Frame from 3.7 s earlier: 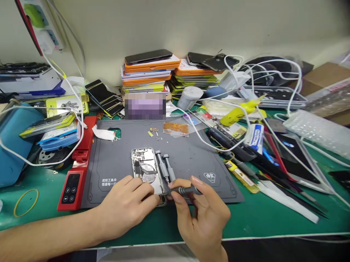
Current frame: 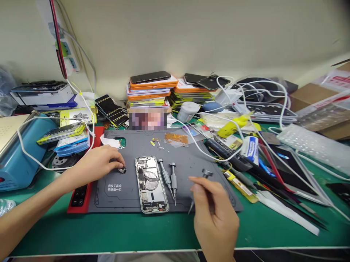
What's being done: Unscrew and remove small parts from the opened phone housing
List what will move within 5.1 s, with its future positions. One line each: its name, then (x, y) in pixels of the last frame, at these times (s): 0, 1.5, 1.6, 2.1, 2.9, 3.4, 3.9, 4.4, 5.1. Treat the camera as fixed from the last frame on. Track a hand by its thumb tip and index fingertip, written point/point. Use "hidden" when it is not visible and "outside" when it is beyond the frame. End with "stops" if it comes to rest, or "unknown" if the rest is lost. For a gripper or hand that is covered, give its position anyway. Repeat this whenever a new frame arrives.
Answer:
gray precision screwdriver: (199, 189) (178, 183) (176, 181) (166, 173) stops
gray precision screwdriver: (174, 181) (174, 181) (170, 176) (167, 185) (155, 188) (152, 188) (152, 190) (167, 186) (159, 184)
left hand: (122, 161)/(123, 168) (136, 185)/(133, 192) (135, 185)/(132, 192) (136, 185)/(133, 192) (138, 186)/(134, 192) (138, 186)/(134, 193) (140, 186)/(137, 192) (146, 189)/(141, 190) (142, 186)/(131, 193)
right hand: (193, 186)/(191, 178) (171, 174)/(174, 178) (173, 175)/(176, 178) (170, 188)/(176, 175) (159, 192)/(154, 178) (153, 192)/(149, 179) (156, 198)/(152, 180) (162, 190)/(173, 173) (159, 188)/(164, 168)

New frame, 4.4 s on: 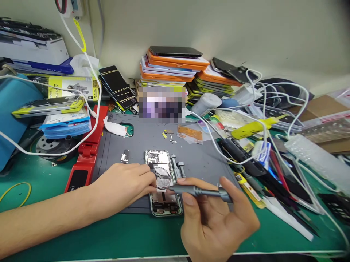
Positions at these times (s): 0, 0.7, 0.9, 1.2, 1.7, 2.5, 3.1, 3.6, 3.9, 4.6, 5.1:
gray precision screwdriver: (196, 191) (183, 187) (183, 185) (182, 188) (177, 190) (196, 189) (190, 188) (185, 189) (189, 188) stops
left hand: (155, 187)/(149, 187) (150, 182)/(137, 191) (150, 182)/(138, 191) (151, 180)/(139, 188) (153, 182)/(140, 189) (157, 185)/(149, 186) (157, 188)/(149, 190) (155, 186)/(147, 192) (155, 188)/(148, 192) (154, 192)/(150, 192) (153, 192)/(148, 197)
right hand: (181, 192)/(217, 178) (175, 188)/(201, 169) (177, 188)/(199, 168) (175, 192)/(195, 174) (168, 194)/(182, 182) (181, 190)/(214, 174) (182, 190)/(207, 173) (177, 191)/(199, 173) (182, 192)/(207, 173) stops

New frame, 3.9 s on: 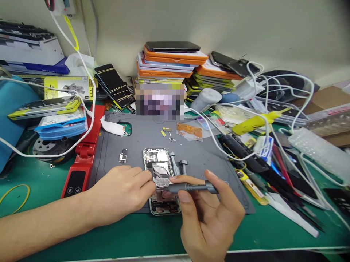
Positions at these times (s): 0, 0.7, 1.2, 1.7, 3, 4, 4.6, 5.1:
gray precision screwdriver: (187, 188) (189, 187) (188, 188) (186, 186) (196, 187) (196, 188) (189, 198) (178, 200)
left hand: (154, 188)/(146, 192) (153, 192)/(149, 192) (152, 192)/(147, 196) (154, 187)/(147, 193) (142, 162)/(137, 165) (133, 154)/(136, 157) (149, 172)/(148, 168) (146, 180)/(145, 183)
right hand: (181, 191)/(205, 172) (180, 191)/(205, 174) (180, 191)/(206, 174) (179, 190)/(200, 170) (187, 191)/(213, 171) (187, 192)/(210, 173) (182, 201)/(210, 181) (172, 203)/(184, 185)

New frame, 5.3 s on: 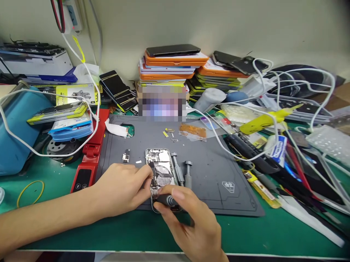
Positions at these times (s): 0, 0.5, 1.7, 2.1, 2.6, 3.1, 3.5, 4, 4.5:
gray precision screwdriver: (168, 199) (173, 200) (187, 195) (184, 194) (174, 200) (178, 197) (191, 200) (197, 198) (197, 199)
left hand: (147, 179)/(145, 183) (149, 181)/(147, 184) (152, 190)/(147, 196) (150, 186)/(138, 192) (152, 183)/(143, 189) (153, 188)/(148, 192) (155, 195)/(158, 196) (154, 195)/(156, 197) (158, 201)/(154, 203)
right hand: (165, 201)/(169, 190) (174, 205)/(175, 187) (176, 194)/(198, 175) (174, 194)/(194, 176) (165, 196)/(169, 187) (175, 203)/(185, 184) (177, 199)/(199, 186) (184, 196)/(212, 182) (186, 199)/(213, 184)

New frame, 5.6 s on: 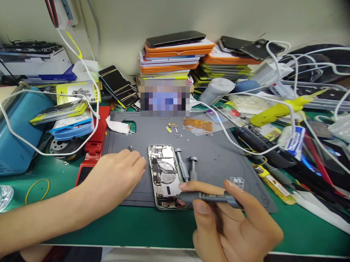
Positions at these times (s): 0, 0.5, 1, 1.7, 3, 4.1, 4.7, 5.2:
left hand: (141, 169)/(136, 175) (134, 164)/(133, 168) (135, 162)/(135, 163) (123, 165)/(133, 166) (120, 163)/(130, 168) (123, 161)/(133, 166) (144, 160)/(137, 158) (159, 188)/(144, 186)
right hand: (191, 197)/(221, 180) (190, 197)/(218, 180) (191, 196)/(221, 179) (188, 197)/(223, 182) (186, 196)/(217, 182) (189, 195)/(207, 177) (190, 195)/(221, 181) (191, 197)/(225, 183)

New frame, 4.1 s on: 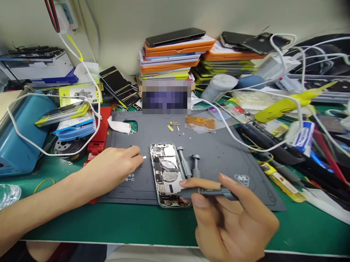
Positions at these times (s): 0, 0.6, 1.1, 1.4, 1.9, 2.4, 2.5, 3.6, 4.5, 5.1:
gray precision screwdriver: (202, 193) (203, 191) (204, 195) (188, 196) (183, 183) (175, 183) (171, 184) (184, 185) (207, 172) hidden
left hand: (125, 160)/(135, 165) (146, 159)/(139, 157) (161, 186)/(146, 185) (159, 186)/(151, 185) (152, 175)/(153, 178) (151, 177)/(150, 181) (151, 177)/(150, 180) (152, 180)/(150, 184) (144, 174)/(141, 179) (148, 164)/(140, 169)
right hand: (191, 192)/(208, 174) (192, 192)/(223, 177) (193, 195)/(226, 180) (181, 196)/(193, 180) (174, 184)/(188, 166) (168, 184)/(171, 171) (171, 188)/(166, 173) (185, 190)/(201, 170) (201, 166)/(199, 164) (182, 159)/(187, 167)

